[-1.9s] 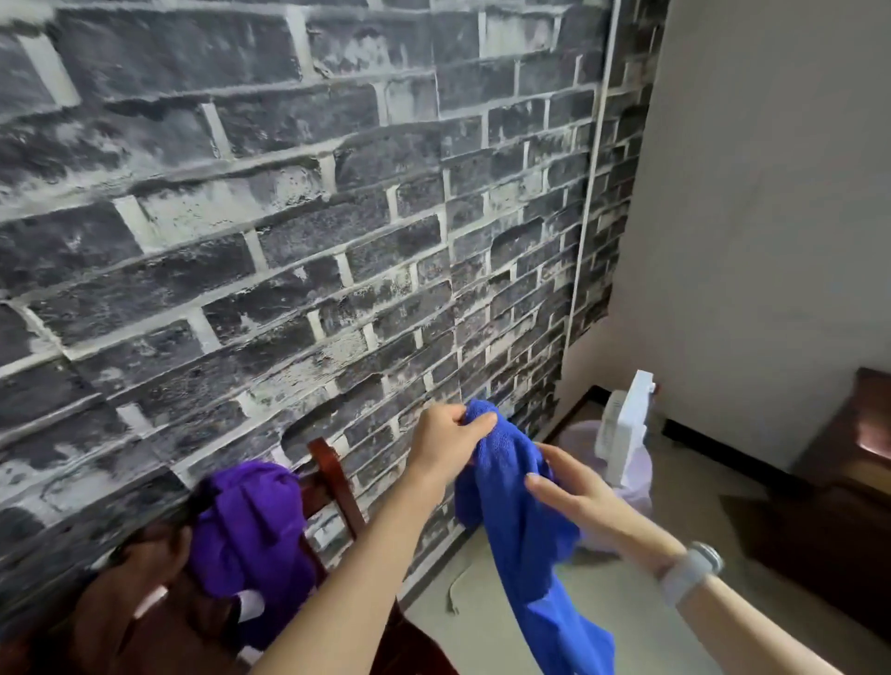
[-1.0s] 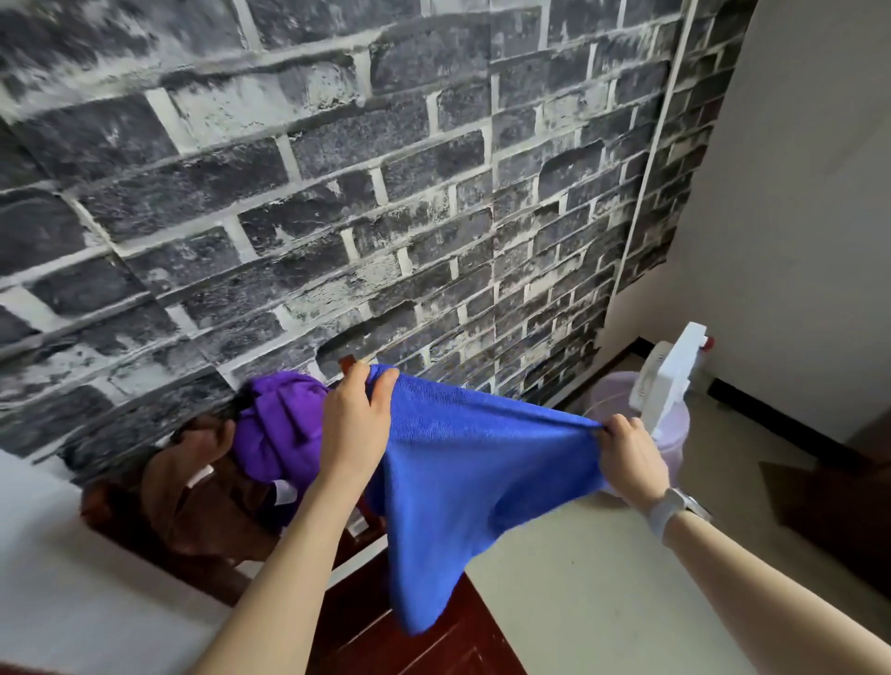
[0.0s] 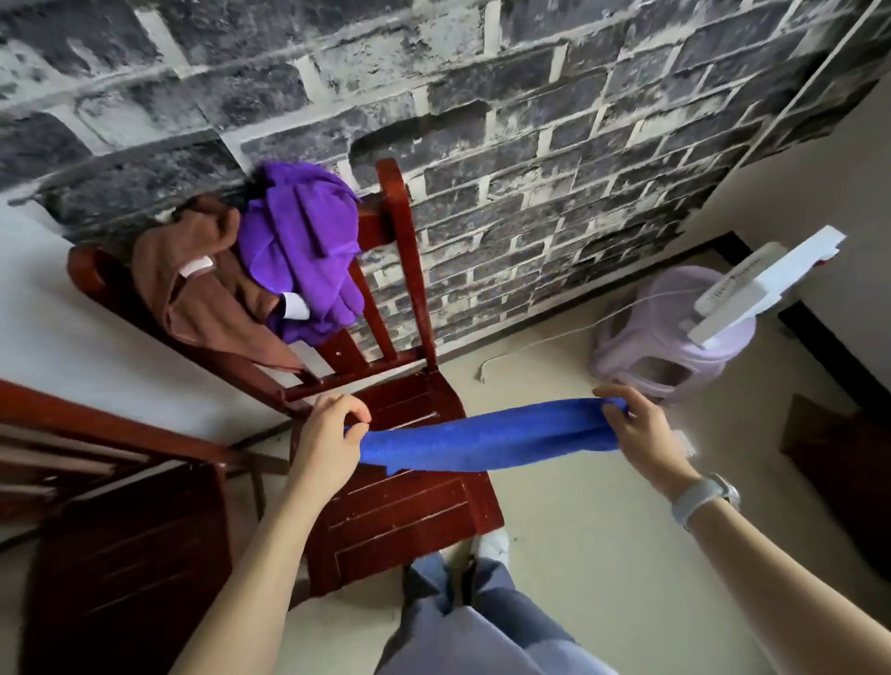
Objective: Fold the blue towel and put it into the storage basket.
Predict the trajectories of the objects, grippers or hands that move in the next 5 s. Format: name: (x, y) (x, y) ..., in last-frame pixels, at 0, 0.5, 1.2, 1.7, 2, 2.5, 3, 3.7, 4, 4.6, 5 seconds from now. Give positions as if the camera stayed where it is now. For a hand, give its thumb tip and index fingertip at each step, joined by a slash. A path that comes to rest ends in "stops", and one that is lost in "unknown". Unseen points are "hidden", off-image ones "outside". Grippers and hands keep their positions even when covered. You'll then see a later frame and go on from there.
blue towel: (494, 438) (443, 512) (370, 624) (380, 593) (382, 583) (376, 569) (382, 475) (389, 465) (386, 465) (383, 446) (388, 449)
left hand: (357, 424)/(370, 419) (334, 558)/(328, 535) (232, 598)/(255, 584) (226, 605)/(245, 582) (231, 614)/(239, 603) (245, 519)/(246, 517) (289, 422)/(278, 419) (331, 572)/(324, 593) (329, 570)/(333, 583) (317, 505)/(316, 502) (341, 533)/(338, 534)
right hand: (606, 407)/(591, 394) (570, 468)/(544, 453) (526, 574)/(505, 569) (536, 552)/(520, 538) (542, 557)/(533, 544) (490, 450)/(490, 442) (439, 369)/(446, 358) (443, 520)/(462, 515) (473, 521)/(471, 524) (471, 442)/(465, 444) (482, 471)/(483, 478)

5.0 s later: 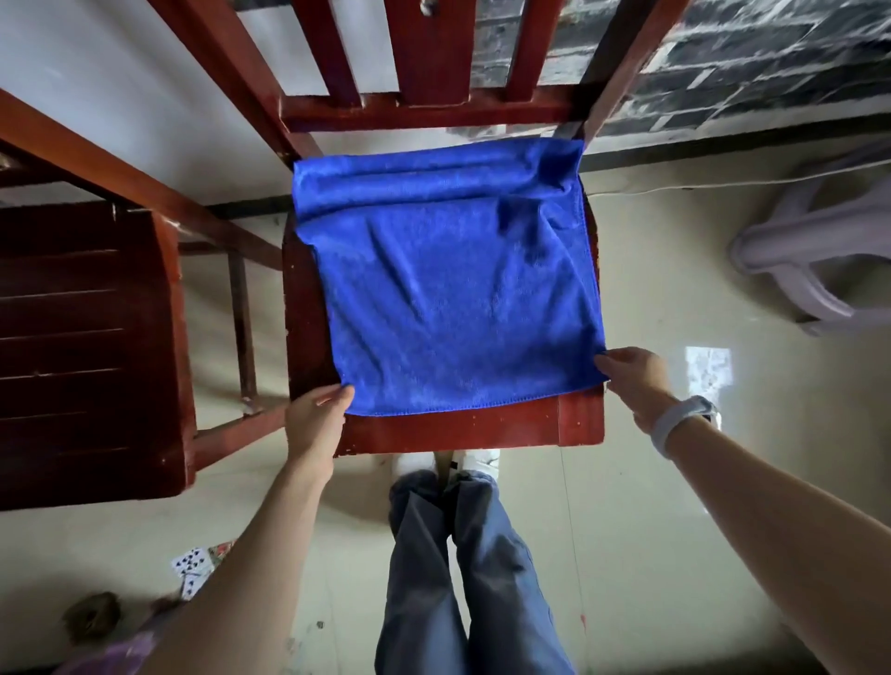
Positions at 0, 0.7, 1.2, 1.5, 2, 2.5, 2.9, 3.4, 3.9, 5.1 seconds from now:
blue towel: (452, 278) (451, 272) (446, 274) (457, 365) (532, 589) hidden hidden hidden hidden hidden
left hand: (351, 386)/(345, 383) (307, 359)/(308, 363) (246, 340)/(236, 334) (65, 323)/(48, 272) outside unknown
right hand: (595, 359)/(592, 368) (628, 314)/(628, 349) (667, 337)/(687, 332) (765, 336)/(783, 357) outside unknown

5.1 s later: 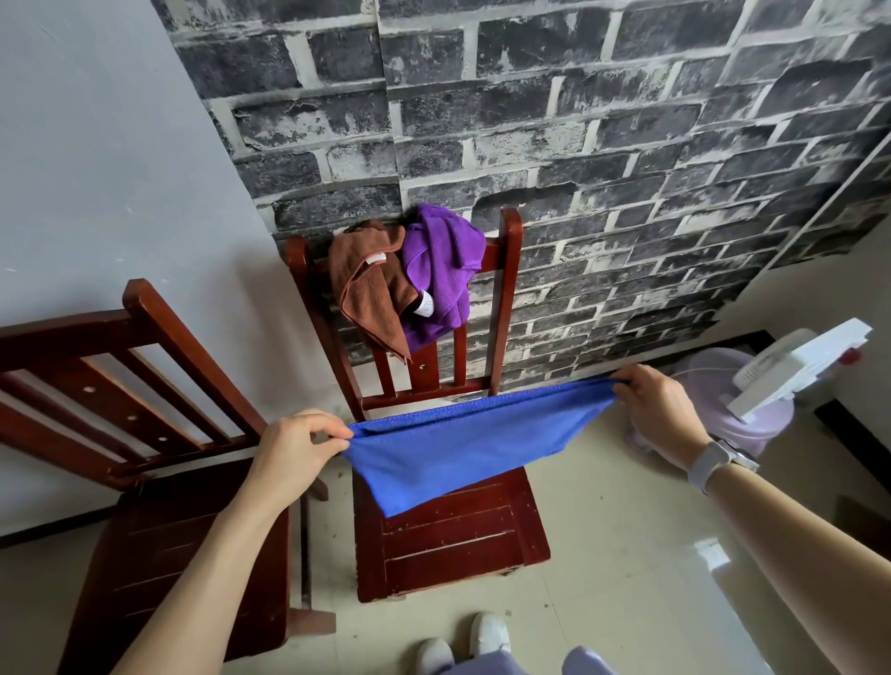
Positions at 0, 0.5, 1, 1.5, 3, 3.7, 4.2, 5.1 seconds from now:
blue towel: (471, 441) (459, 447) (471, 482) (450, 518) (445, 501) stops
left hand: (342, 441)/(348, 437) (314, 432)/(325, 415) (329, 510)/(347, 501) (338, 491)/(346, 487) (383, 445)/(386, 448) (389, 442)/(389, 435) (412, 463)/(408, 444) (382, 587)/(379, 589)
right hand: (619, 382)/(614, 376) (611, 386)/(600, 383) (600, 473)/(597, 472) (548, 444)/(545, 443) (460, 434)/(461, 430) (459, 435)/(452, 431) (460, 450)/(454, 432) (531, 572)/(532, 567)

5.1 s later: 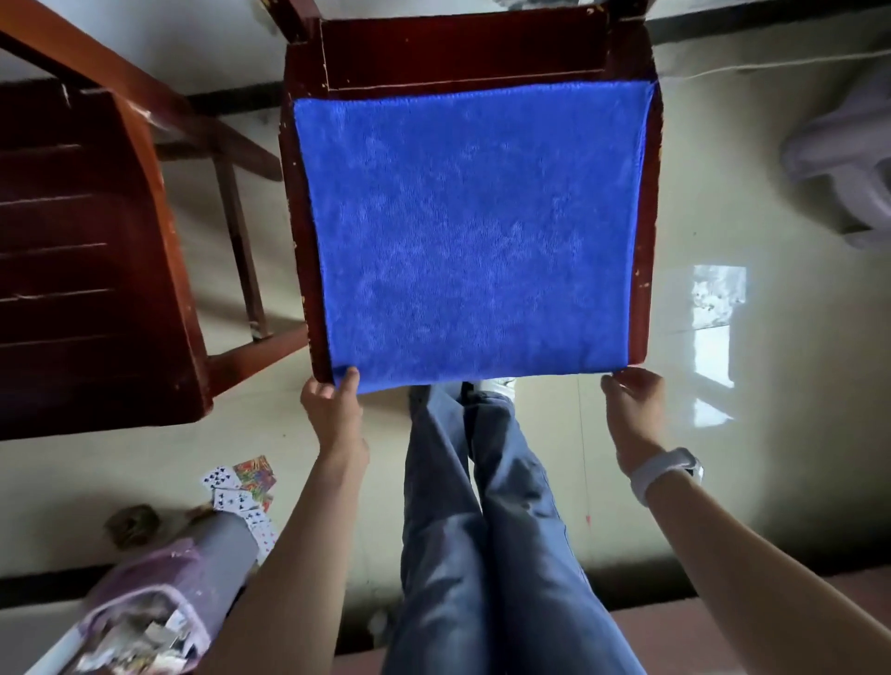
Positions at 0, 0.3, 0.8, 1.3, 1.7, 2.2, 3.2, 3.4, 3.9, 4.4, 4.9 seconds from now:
blue towel: (476, 234) (477, 236) (474, 255) (475, 266) (477, 264) (479, 210) (473, 183) stops
left hand: (354, 368)/(348, 371) (361, 373)/(352, 369) (347, 398)/(353, 407) (328, 403)/(336, 422) (327, 399)/(316, 401) (314, 252)/(315, 225) (285, 95)/(285, 111) (298, 94)/(287, 106) (459, 187)/(456, 121) (458, 237)/(444, 173) (413, 238)/(383, 185)
right hand: (605, 380)/(613, 380) (592, 381)/(595, 363) (603, 383)/(608, 391) (632, 403)/(626, 401) (657, 401)/(657, 383) (680, 219)/(665, 213) (666, 64)/(662, 77) (654, 67)/(660, 75) (490, 165)/(483, 114) (504, 227)/(508, 172) (615, 222)/(617, 184)

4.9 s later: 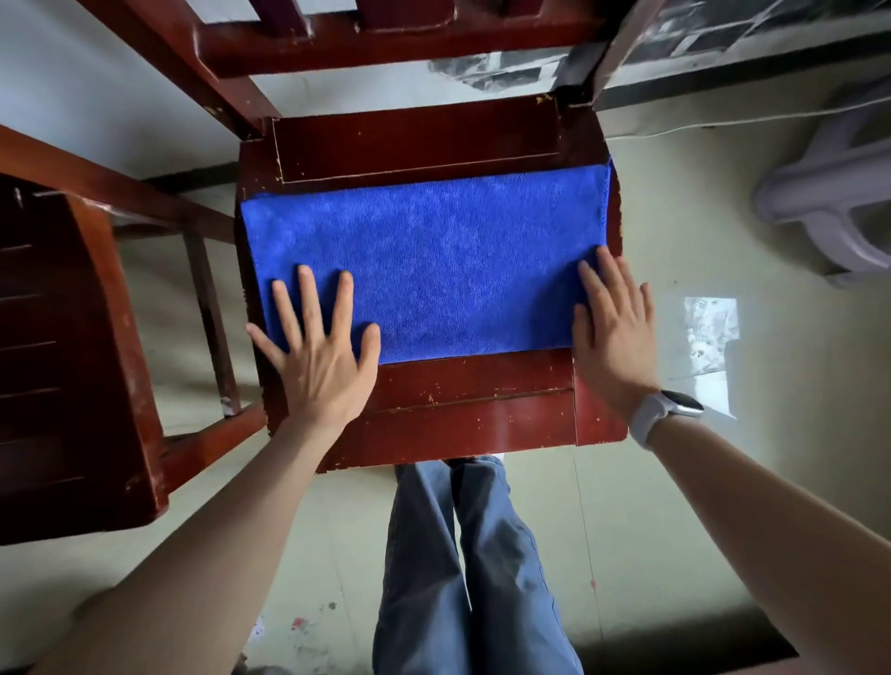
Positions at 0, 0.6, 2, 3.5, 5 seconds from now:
blue towel: (434, 264) (430, 271) (351, 281) (362, 279) (401, 300)
left hand: (373, 325)/(342, 273) (392, 342)/(384, 296) (259, 353)/(282, 354) (267, 271)/(273, 281) (327, 281)/(315, 273)
right hand: (579, 303)/(579, 262) (592, 287)/(590, 291) (273, 257)/(248, 215) (407, 269)/(437, 258) (460, 299)/(463, 281)

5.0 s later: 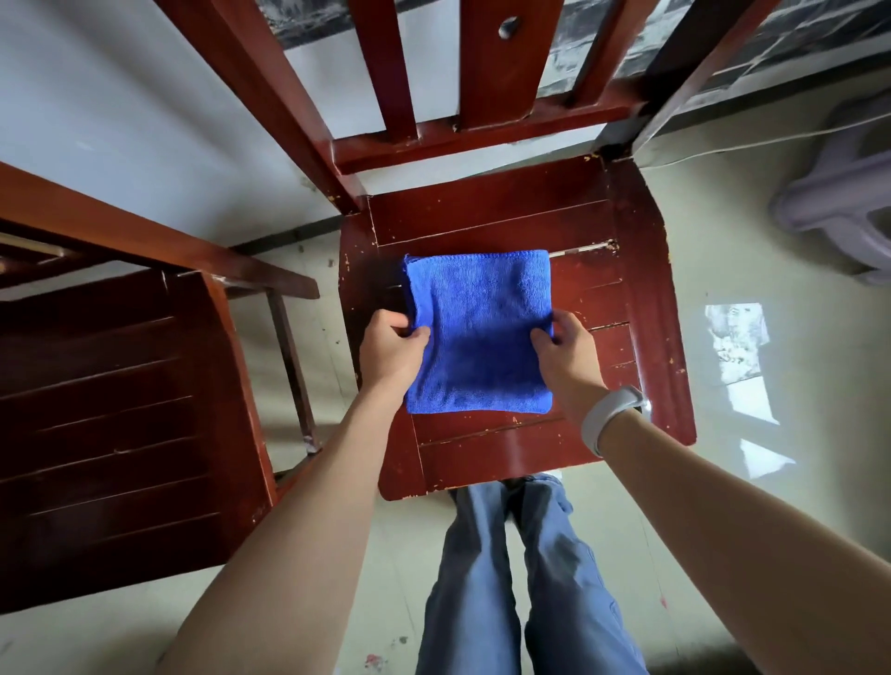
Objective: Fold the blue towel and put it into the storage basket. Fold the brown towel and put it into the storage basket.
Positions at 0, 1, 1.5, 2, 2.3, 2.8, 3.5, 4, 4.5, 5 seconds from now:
blue towel: (480, 334) outside outside outside outside outside outside outside outside hidden
left hand: (421, 323)/(408, 318) outside outside unknown
right hand: (537, 328)/(535, 312) outside unknown

